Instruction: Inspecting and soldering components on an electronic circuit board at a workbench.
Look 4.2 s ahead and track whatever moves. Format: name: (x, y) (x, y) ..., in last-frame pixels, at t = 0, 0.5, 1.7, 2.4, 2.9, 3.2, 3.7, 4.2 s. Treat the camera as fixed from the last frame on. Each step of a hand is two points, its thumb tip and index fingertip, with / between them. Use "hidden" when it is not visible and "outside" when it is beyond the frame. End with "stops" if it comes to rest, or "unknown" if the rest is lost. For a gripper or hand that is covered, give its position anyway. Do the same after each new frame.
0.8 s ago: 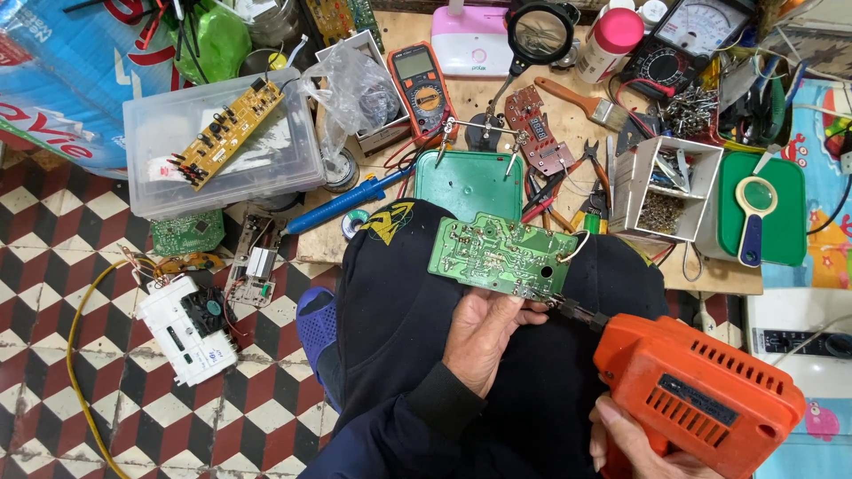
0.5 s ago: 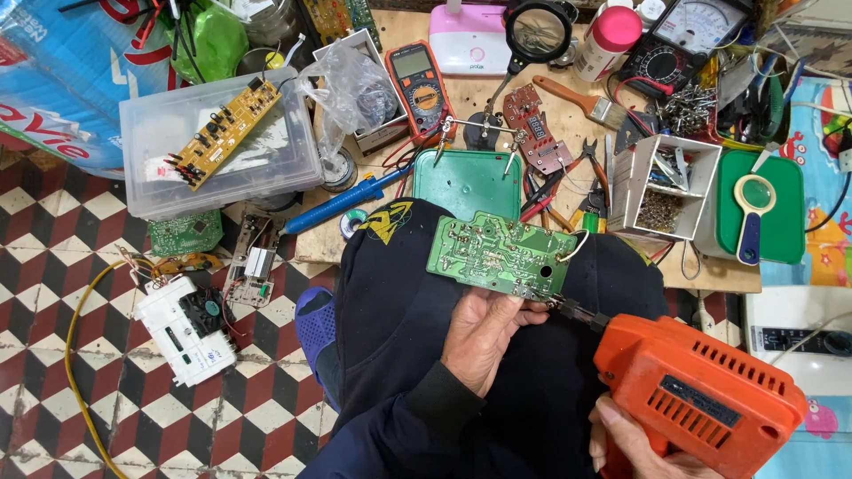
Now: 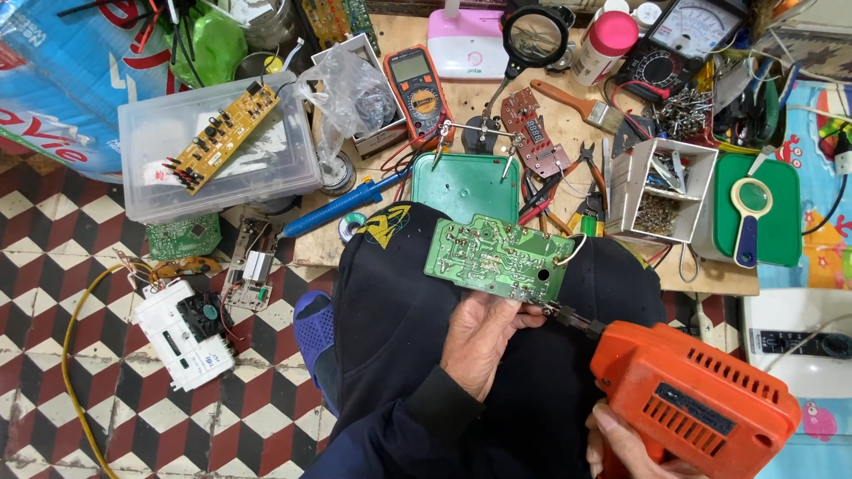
orange soldering gun: (690, 395) (689, 393) (690, 385) (692, 383) (692, 386) (691, 389) (690, 389) outside
left hand: (515, 297)/(527, 281) (515, 297)/(526, 281) (513, 298)/(520, 277) (514, 298)/(519, 276) (515, 297)/(520, 278) (514, 298)/(519, 281) (511, 298)/(519, 286) (506, 301)/(510, 285)
right hand: (596, 398)/(592, 433) (599, 395)/(594, 425) (599, 388)/(596, 415) (601, 389)/(601, 416) (600, 391)/(598, 432) (600, 393)/(599, 425) (598, 392)/(593, 427) (768, 294)/(714, 320)

